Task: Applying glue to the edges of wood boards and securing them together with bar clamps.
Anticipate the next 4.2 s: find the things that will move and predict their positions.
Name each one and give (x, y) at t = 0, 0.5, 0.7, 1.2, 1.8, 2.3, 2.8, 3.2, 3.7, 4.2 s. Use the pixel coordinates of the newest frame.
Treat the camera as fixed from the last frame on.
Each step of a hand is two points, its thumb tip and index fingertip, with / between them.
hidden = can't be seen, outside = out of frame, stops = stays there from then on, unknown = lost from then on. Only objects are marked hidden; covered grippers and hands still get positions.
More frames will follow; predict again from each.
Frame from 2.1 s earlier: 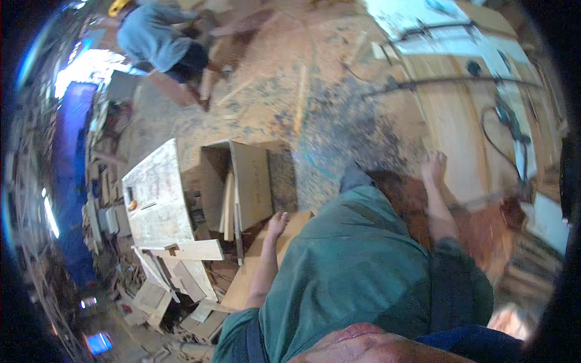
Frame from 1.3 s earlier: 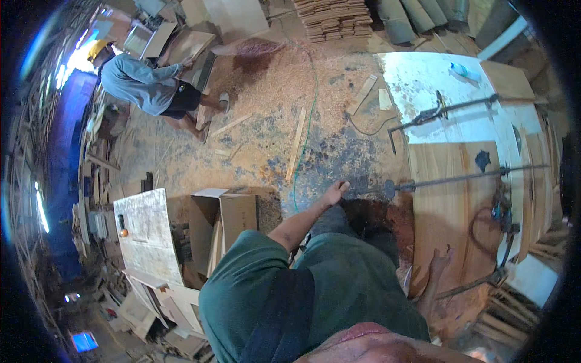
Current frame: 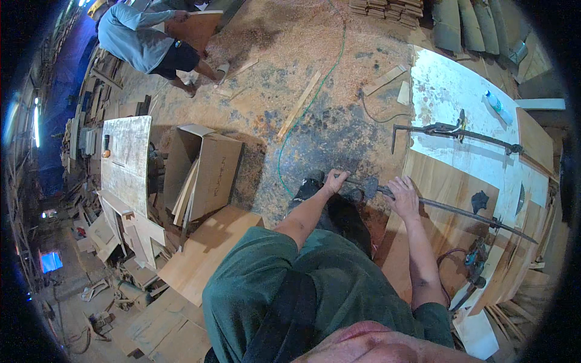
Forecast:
long dark steel bar clamp: (436, 205) (438, 204) (434, 202) (448, 208) (452, 209) (459, 211) (459, 212) (455, 214) (446, 205) (450, 212)
left hand: (349, 173)/(343, 175) (348, 172)/(342, 173) (342, 171)/(334, 175) (339, 160)/(340, 169) (335, 165)/(332, 166) (348, 183)/(356, 171) (350, 188)/(354, 164) (357, 185)/(355, 164) (360, 156)/(353, 157) (407, 175)/(397, 174)
right hand: (387, 197)/(390, 184) (388, 195)/(390, 183) (383, 195)/(385, 182) (382, 197)/(386, 182) (397, 249)/(412, 247) (426, 259)/(434, 268) (465, 237)/(473, 249) (451, 249)/(461, 259) (338, 182)/(349, 191) (352, 167)/(355, 170)

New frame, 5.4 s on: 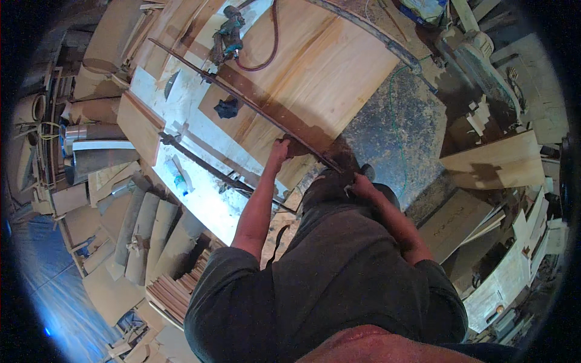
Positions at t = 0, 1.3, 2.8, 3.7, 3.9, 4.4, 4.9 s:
long dark steel bar clamp: (257, 109) (252, 98) stops
left hand: (291, 141)/(291, 143) (342, 104)/(330, 107) (302, 77)/(295, 91) stops
right hand: (347, 185)/(349, 179) (432, 71)/(425, 67) (313, 40)/(311, 38) (298, 69)/(291, 81) (299, 69)/(292, 82) (296, 80)/(283, 91) (286, 94)/(270, 105)

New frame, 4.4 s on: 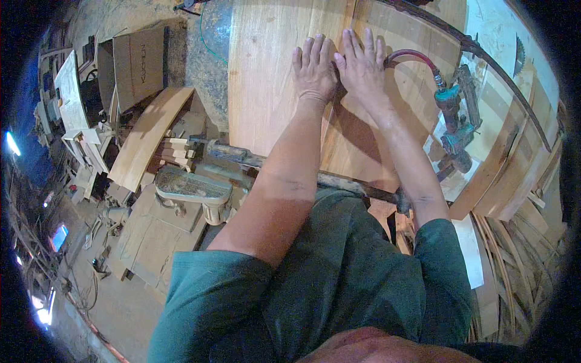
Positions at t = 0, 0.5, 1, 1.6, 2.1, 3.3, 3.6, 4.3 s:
left hand: (331, 59)/(327, 39) (332, 60)/(328, 39) (334, 66)/(328, 40) (327, 63)/(317, 38) (325, 64)/(310, 38) (319, 24)/(304, 8) (320, 25)/(306, 10) (319, 19)/(306, 9)
right hand: (338, 53)/(347, 31) (343, 29)/(355, 6) (385, 96)/(399, 81) (403, 118)/(408, 101) (413, 119)/(416, 106) (411, 117)/(412, 110) (417, 133)/(421, 124) (407, 147)/(422, 133)

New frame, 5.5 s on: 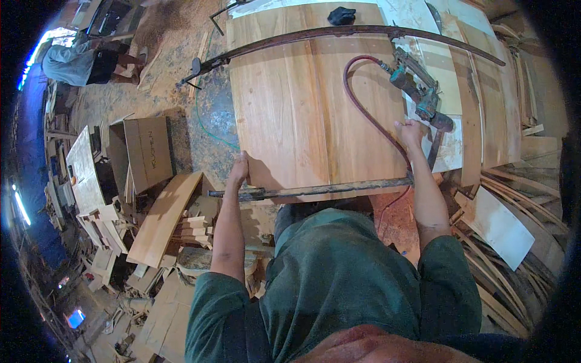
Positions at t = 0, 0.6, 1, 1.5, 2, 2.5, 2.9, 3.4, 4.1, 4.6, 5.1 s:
left hand: (241, 151)/(244, 159) (247, 169)/(245, 173) (247, 174)/(251, 178) (260, 141)/(242, 132) (314, 109)/(307, 94) (315, 108)/(304, 95) (312, 107)/(305, 91) (315, 128)/(306, 90) unknown
right hand: (395, 123)/(401, 124) (398, 135)/(405, 133) (398, 135)/(405, 133) (396, 132)/(404, 125) (316, 157)/(331, 157) (313, 160)/(329, 168) (343, 180)/(348, 178) (333, 210)/(336, 213) (328, 206)/(328, 205) (337, 210)/(348, 205) (365, 205)/(383, 197)

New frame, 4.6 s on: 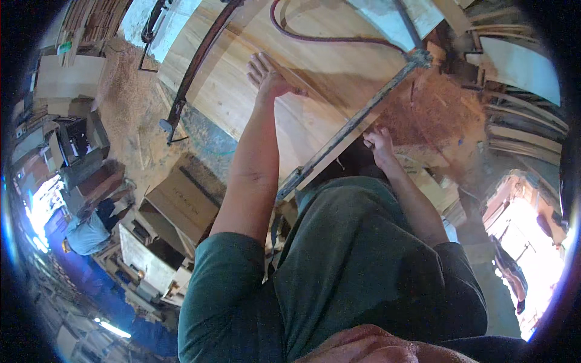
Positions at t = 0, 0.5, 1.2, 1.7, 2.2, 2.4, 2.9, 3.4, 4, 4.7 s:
shorter worn grey bar clamp: (354, 123) (354, 123) (333, 134) (329, 132) (333, 134) (334, 137) (329, 156) (353, 140) (462, 4) outside
left hand: (303, 91)/(259, 54) (254, 183)/(241, 181) (259, 195)/(264, 192) (264, 193)/(265, 190) (268, 187)/(269, 190) (269, 198)/(265, 190) (249, 209)/(256, 210) (215, 189)/(236, 184) (263, 210)/(273, 205) (302, 242)/(314, 239)
right hand: (368, 135)/(375, 124) (386, 111)/(397, 91) (363, 117)/(363, 104) (361, 113)/(368, 96) (361, 107)/(365, 99) (367, 106)/(370, 99) (373, 123)/(372, 115) (425, 139)/(426, 132) (480, 54)/(484, 57) outside

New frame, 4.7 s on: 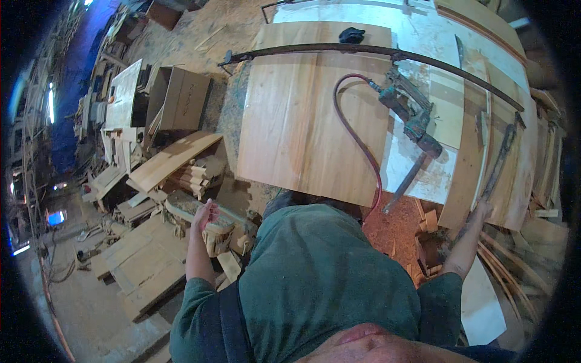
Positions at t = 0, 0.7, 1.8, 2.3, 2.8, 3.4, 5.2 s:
long dark steel bar clamp: (359, 48) (359, 48) (359, 48) (344, 68) (340, 83) (335, 69) (374, 23)
left hand: (207, 197)/(215, 205) (214, 192)/(213, 199) (216, 85)/(220, 84) (239, 71)/(239, 82) (231, 66)/(238, 58) (236, 63)/(237, 61) (266, 35)/(267, 34)
right hand: (481, 195)/(481, 203) (370, 159)/(384, 149) (264, 102)/(264, 102) (260, 84)/(265, 86) (314, 62)/(322, 72) (317, 47)/(328, 54) (236, 139)/(235, 143)

